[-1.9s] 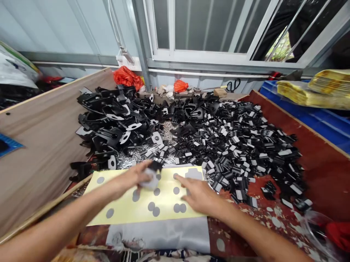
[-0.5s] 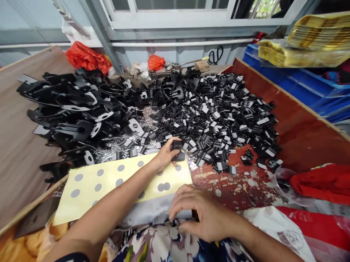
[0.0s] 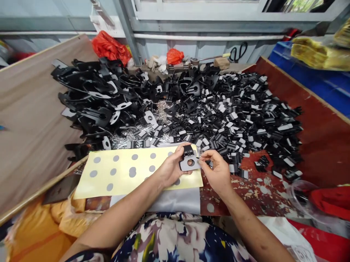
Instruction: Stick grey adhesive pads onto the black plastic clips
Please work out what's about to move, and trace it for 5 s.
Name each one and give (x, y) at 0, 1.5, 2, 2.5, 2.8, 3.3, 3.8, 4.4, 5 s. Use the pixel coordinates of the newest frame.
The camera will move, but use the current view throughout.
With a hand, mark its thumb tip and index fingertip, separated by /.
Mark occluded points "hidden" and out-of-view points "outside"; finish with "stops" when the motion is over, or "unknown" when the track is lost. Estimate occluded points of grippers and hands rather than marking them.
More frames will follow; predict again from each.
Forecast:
black plastic clip: (189, 157) (107, 70) hidden hidden hidden hidden hidden hidden hidden
grey adhesive pad: (190, 164) (110, 71) hidden hidden hidden hidden hidden hidden hidden
black plastic clip: hidden hidden (186, 107) (175, 170) (183, 177) (183, 177) (165, 163) (165, 166) (165, 166)
grey adhesive pad: (188, 153) (188, 153) (188, 153) (188, 153) (188, 153) (184, 161) (178, 173) (168, 173) (167, 172)
left hand: (186, 147)/(191, 146) (94, 65)/(100, 64) (165, 143)/(167, 136) (181, 172)/(184, 162) (185, 177)/(197, 163) (186, 178)/(192, 173) (160, 156)/(165, 147) (160, 158)/(167, 151) (160, 157)/(167, 151)
right hand: (200, 160)/(201, 158) (190, 129)/(186, 128) (187, 102)/(183, 104) (209, 153)/(203, 150) (196, 157)/(191, 156) (185, 160)/(178, 155) (187, 166)/(188, 159) (177, 166)/(178, 162) (176, 166)/(178, 161)

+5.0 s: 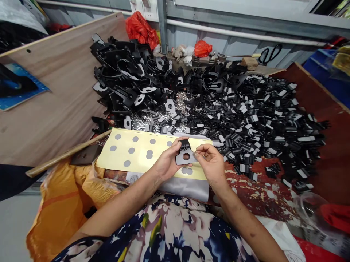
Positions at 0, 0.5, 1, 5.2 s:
left hand: (183, 142)/(188, 139) (190, 156)/(185, 142) (191, 156)/(183, 146) (191, 157)/(191, 155)
right hand: (195, 154)/(197, 150) (194, 157)/(193, 153) (189, 159)/(192, 151) (239, 186)/(234, 182)

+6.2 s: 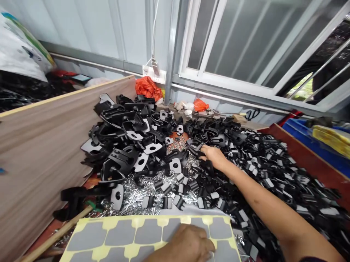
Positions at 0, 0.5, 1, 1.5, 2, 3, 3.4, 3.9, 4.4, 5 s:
black plastic clip: (196, 149) (221, 163) (199, 228) (199, 227) (200, 228) (201, 230) (203, 231) (204, 231) (205, 230) (189, 209)
left hand: (211, 257)/(214, 256) (195, 221)/(199, 203) (202, 230)/(202, 215) (201, 239)/(204, 222) (197, 240)/(205, 225) (197, 242)/(204, 220) (200, 240)/(206, 221) (203, 238)/(207, 226) (201, 240)/(207, 223) (199, 214)/(191, 193)
right hand: (201, 155)/(202, 155) (221, 174)/(221, 178) (179, 174)/(181, 161) (181, 123)/(183, 119) (193, 134)/(195, 135) (183, 131)/(185, 129) (195, 145)/(197, 146) (221, 148)/(227, 151) (183, 140)/(176, 134) outside

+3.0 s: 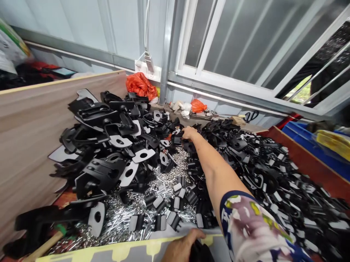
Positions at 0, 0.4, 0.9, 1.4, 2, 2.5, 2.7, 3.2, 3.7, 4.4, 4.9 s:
black plastic clip: (200, 253) (203, 258) (204, 259) (205, 257) (187, 233) outside outside outside outside outside outside
left hand: outside/(203, 239) outside/(206, 243) outside/(208, 252) outside/(208, 247) (198, 240)/(188, 210) outside/(210, 251) outside/(204, 245) outside outside outside outside
right hand: (180, 134)/(181, 131) (193, 150)/(195, 150) (222, 154)/(229, 157) (179, 144)/(171, 137) outside outside outside outside outside outside outside

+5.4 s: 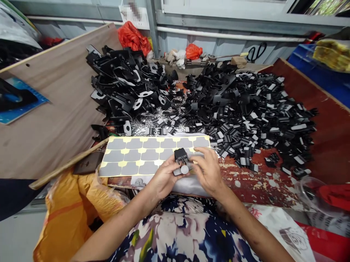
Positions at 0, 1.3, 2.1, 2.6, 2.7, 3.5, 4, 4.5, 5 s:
black plastic clip: hidden (181, 144) (174, 150) (180, 153) (180, 153) (180, 164) hidden hidden hidden
grey adhesive pad: hidden hidden (188, 159) (182, 159) (182, 160) (181, 171) hidden hidden hidden
black plastic clip: hidden hidden hidden hidden hidden hidden (194, 109) (175, 140) (167, 140)
left hand: (185, 163)/(184, 157) (182, 140)/(177, 129) (177, 147)/(176, 138) (175, 143)/(182, 141) (174, 143)/(181, 141) (187, 172)/(187, 157) (162, 111)/(156, 99) (176, 139)/(175, 129) (174, 140)/(168, 132)
right hand: (191, 163)/(188, 163) (189, 151)/(181, 150) (197, 155)/(198, 148) (190, 155)/(190, 150) (190, 155)/(189, 150) (189, 171)/(184, 152) (196, 110)/(197, 112) (189, 145)/(186, 143) (195, 153)/(192, 150)

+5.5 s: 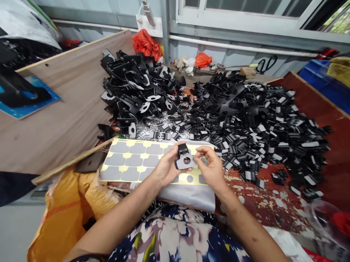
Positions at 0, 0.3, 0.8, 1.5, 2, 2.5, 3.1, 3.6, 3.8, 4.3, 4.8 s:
black plastic clip: hidden hidden hidden (197, 120) (212, 156) (201, 158) (200, 160) (204, 166) (204, 166) (204, 165) (200, 177)
grey adhesive pad: (208, 178) (208, 178) (208, 178) (208, 178) (208, 178) (196, 178) (212, 171) (204, 172) (203, 173) (203, 172) (197, 185)
left hand: (179, 144)/(184, 143) (178, 145)/(183, 144) (187, 157)/(180, 148) (145, 95)/(142, 87) (217, 159)/(214, 145) (205, 160)/(203, 148) (207, 155)/(205, 149) (202, 154)/(207, 154) (203, 155)/(206, 155) (211, 170)/(204, 156) (201, 180)/(205, 162)
right hand: (196, 158)/(196, 151) (193, 158)/(192, 152) (189, 163)/(186, 154) (200, 120)/(193, 118) (227, 170)/(221, 164) (207, 182)/(201, 180) (223, 172)/(227, 168) (214, 170)/(215, 168) (213, 170)/(215, 168) (211, 173)/(210, 169) (208, 174)/(205, 163)

